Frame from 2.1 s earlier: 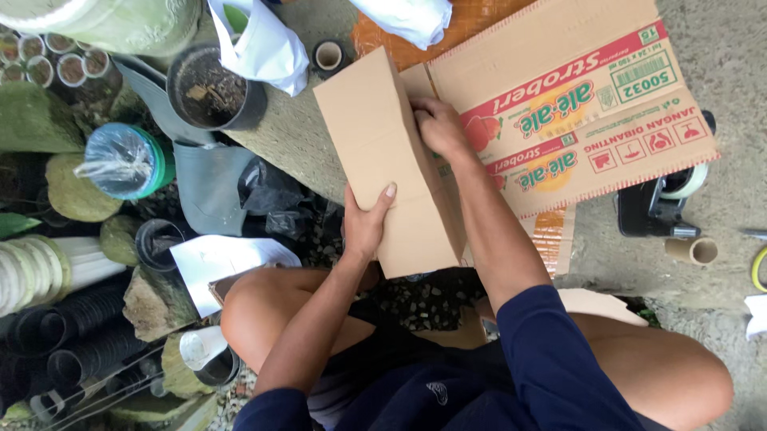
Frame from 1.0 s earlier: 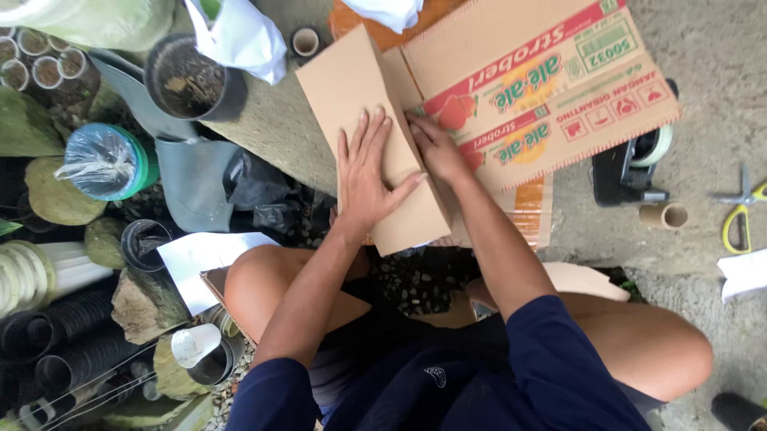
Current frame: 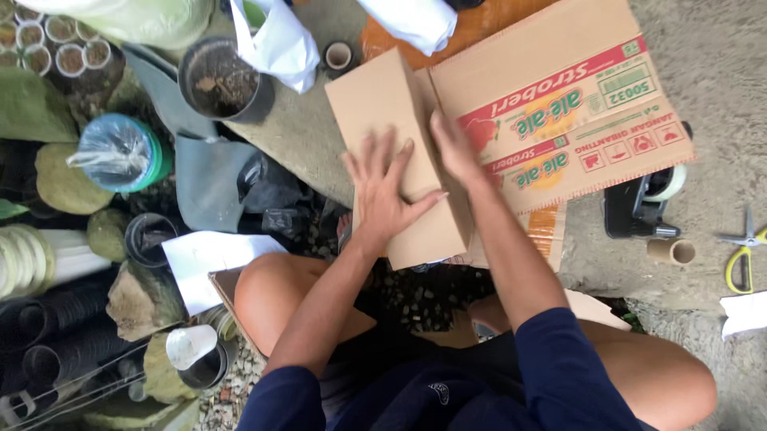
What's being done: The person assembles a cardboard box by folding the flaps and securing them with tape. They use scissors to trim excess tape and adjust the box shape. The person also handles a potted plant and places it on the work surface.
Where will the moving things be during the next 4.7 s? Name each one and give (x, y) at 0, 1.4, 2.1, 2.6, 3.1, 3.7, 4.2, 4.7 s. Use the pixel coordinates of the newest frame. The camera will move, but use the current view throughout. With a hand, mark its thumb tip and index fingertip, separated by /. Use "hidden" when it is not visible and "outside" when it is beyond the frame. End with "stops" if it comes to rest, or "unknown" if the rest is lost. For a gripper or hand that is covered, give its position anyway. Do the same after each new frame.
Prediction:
folded cardboard box with printed flap: (455, 144) (452, 175) (460, 168) (449, 164) (471, 162) (474, 179) (443, 161) (453, 150)
left hand: (443, 194)/(409, 142) (442, 183)/(409, 137) (447, 184)/(411, 134) (443, 174)/(402, 121) (449, 173)/(408, 127) (447, 181)/(407, 133) (426, 178)/(385, 129) (437, 180)/(410, 131)
right hand: (440, 113)/(437, 103) (452, 263)/(464, 217) (431, 255)/(459, 202) (432, 245)/(465, 219) (504, 265)/(525, 235) (748, 283)/outside unknown

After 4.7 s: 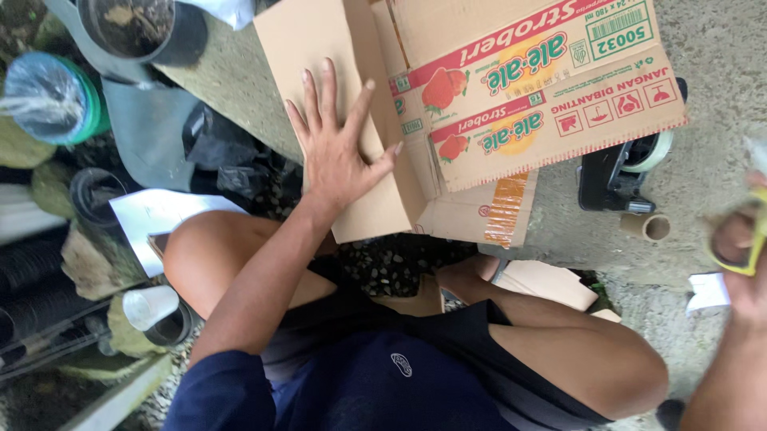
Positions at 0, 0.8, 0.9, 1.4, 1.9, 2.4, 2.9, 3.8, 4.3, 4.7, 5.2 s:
folded cardboard box with printed flap: (419, 108) (410, 98) (406, 98) (417, 103) (414, 105) (419, 109) (412, 115) (429, 108) (424, 114) (416, 118) (414, 114)
yellow-handled scissors: hidden (406, 10) (421, 20) (437, 44) (438, 55) (445, 50) (445, 50) (421, 41) (379, 23) (388, 53) (416, 110)
left hand: (401, 145)/(367, 85) (385, 143)/(369, 117) (388, 144)/(368, 117) (338, 159)/(374, 101) (336, 140)/(354, 74) (339, 142)/(354, 73) (338, 139)/(344, 72) (350, 145)/(371, 68) (351, 149)/(357, 74) (349, 146)/(357, 72) (349, 142)/(359, 70)

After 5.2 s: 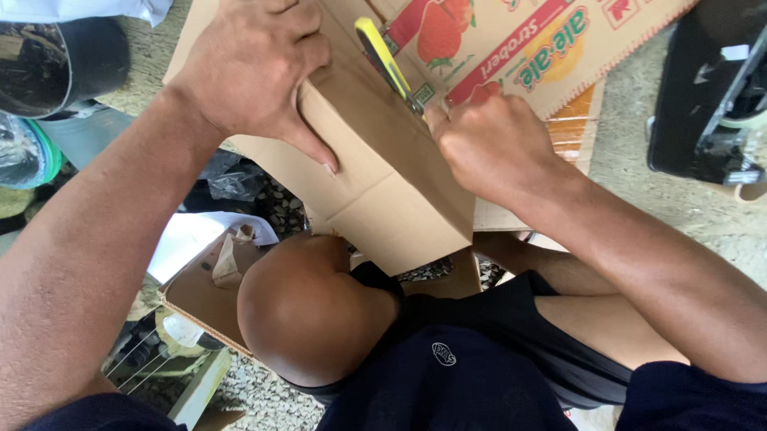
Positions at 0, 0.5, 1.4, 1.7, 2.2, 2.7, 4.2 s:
folded cardboard box with printed flap: (401, 108) (405, 109) (396, 94) (377, 95) (385, 79) (398, 60) (412, 46)
yellow-handled scissors: (405, 93) (432, 130) outside outside outside stops
left hand: (323, 168)/(308, 66) (320, 160)/(311, 58) (299, 156)/(308, 62) (293, 159)/(308, 76) (298, 155)/(311, 73) (297, 153)/(280, 48) (299, 117)/(277, 85)
right hand: (461, 138)/(441, 110) (491, 183)/(468, 153) outside outside (503, 70)/(511, 51) (473, 110)/(468, 70) (428, 154)/(416, 142)

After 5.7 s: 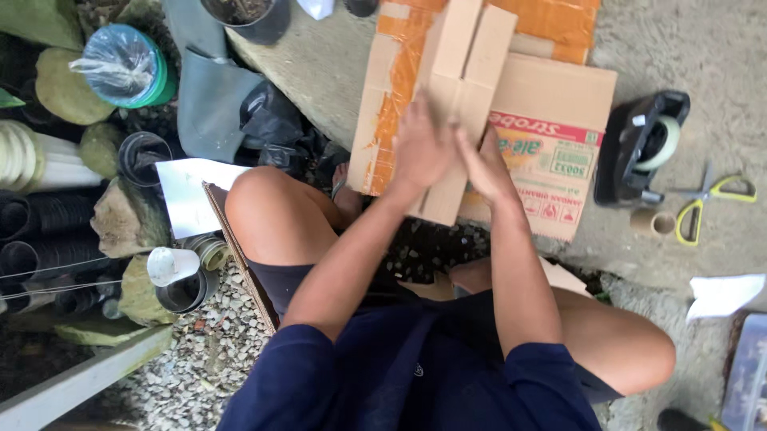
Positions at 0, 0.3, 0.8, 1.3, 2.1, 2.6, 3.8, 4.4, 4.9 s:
folded cardboard box with printed flap: (485, 120) (473, 130) (482, 132) (473, 137) (465, 155) stops
left hand: (450, 122)/(414, 94) (414, 108)/(405, 96) (422, 97)/(407, 85) (466, 49)/(414, 7) outside outside outside outside outside
right hand: (460, 137)/(477, 121) (441, 146)/(472, 119) (453, 154)/(482, 118) (474, 102)/(508, 75) outside outside outside outside outside

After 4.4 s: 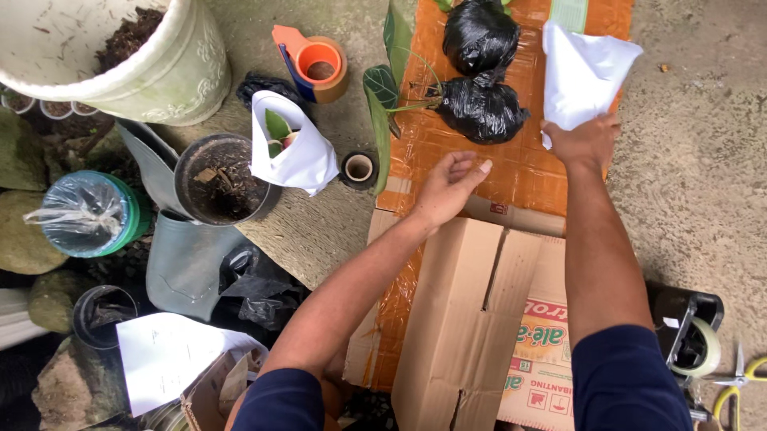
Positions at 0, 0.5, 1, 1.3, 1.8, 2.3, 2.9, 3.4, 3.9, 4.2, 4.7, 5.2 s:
white paper-wrapped bundle: (582, 78) (569, 67) (553, 56) (553, 56) (553, 56) (553, 56) (553, 56) (553, 56) (553, 56) (553, 56) (561, 71) (557, 116)
large-leaved plant with black-wrapped root ball: (479, 110) (469, 107) (474, 101) (461, 102) (448, 110) (454, 129) (510, 104) (503, 94) (498, 97) (484, 96) (484, 98) (483, 108)
left hand: (486, 166)/(471, 155) (470, 125)/(431, 118) (472, 110)/(461, 99) (473, 125)/(443, 93) (475, 127)/(416, 93) (461, 136)/(423, 130) (457, 127)/(450, 131) (465, 131)/(457, 135) (478, 123)/(454, 119) (495, 111)/(459, 100) stops
right hand: (543, 126)/(613, 117) (519, 130)/(600, 87) (471, 137)/(512, 84) (465, 141)/(480, 111) (459, 155)/(469, 114) (456, 170)/(475, 123) (487, 129)/(520, 115) (489, 101)/(513, 99) (478, 104)/(516, 103) (483, 131)/(500, 129) (533, 118)/(599, 118) (510, 152)/(558, 154)

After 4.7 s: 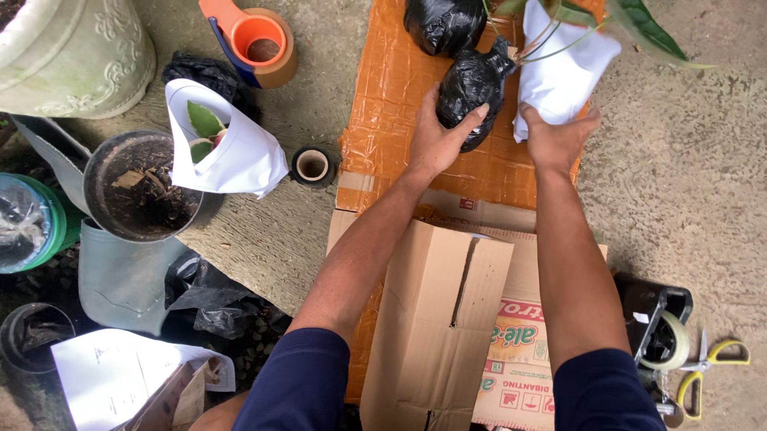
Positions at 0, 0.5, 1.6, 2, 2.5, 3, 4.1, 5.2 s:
folded cardboard box with printed flap: (458, 329) (458, 329) (458, 329) (458, 329) (458, 329) (437, 320) (421, 296) (405, 316)
white paper-wrapped bundle: (563, 69) (555, 124) (557, 151) (557, 151) (557, 151) (557, 151) hidden hidden
large-leaved plant with black-wrapped root ball: (471, 93) (469, 104) (481, 106) (477, 101) (489, 140) hidden hidden hidden
left hand: (485, 112)/(439, 84) (481, 114)/(443, 90) (486, 111)/(434, 92) (485, 119)/(430, 85) (453, 178)/(405, 134) (439, 368)/(382, 291) (410, 332)/(365, 280) (448, 364)/(406, 334)
right hand: (524, 109)/(596, 110) (497, 151)/(550, 152) (521, 198)/(550, 197) (541, 249)/(574, 245) (518, 316)/(538, 293) (422, 371)/(446, 331) (422, 316)/(428, 296) (477, 328)/(534, 325)

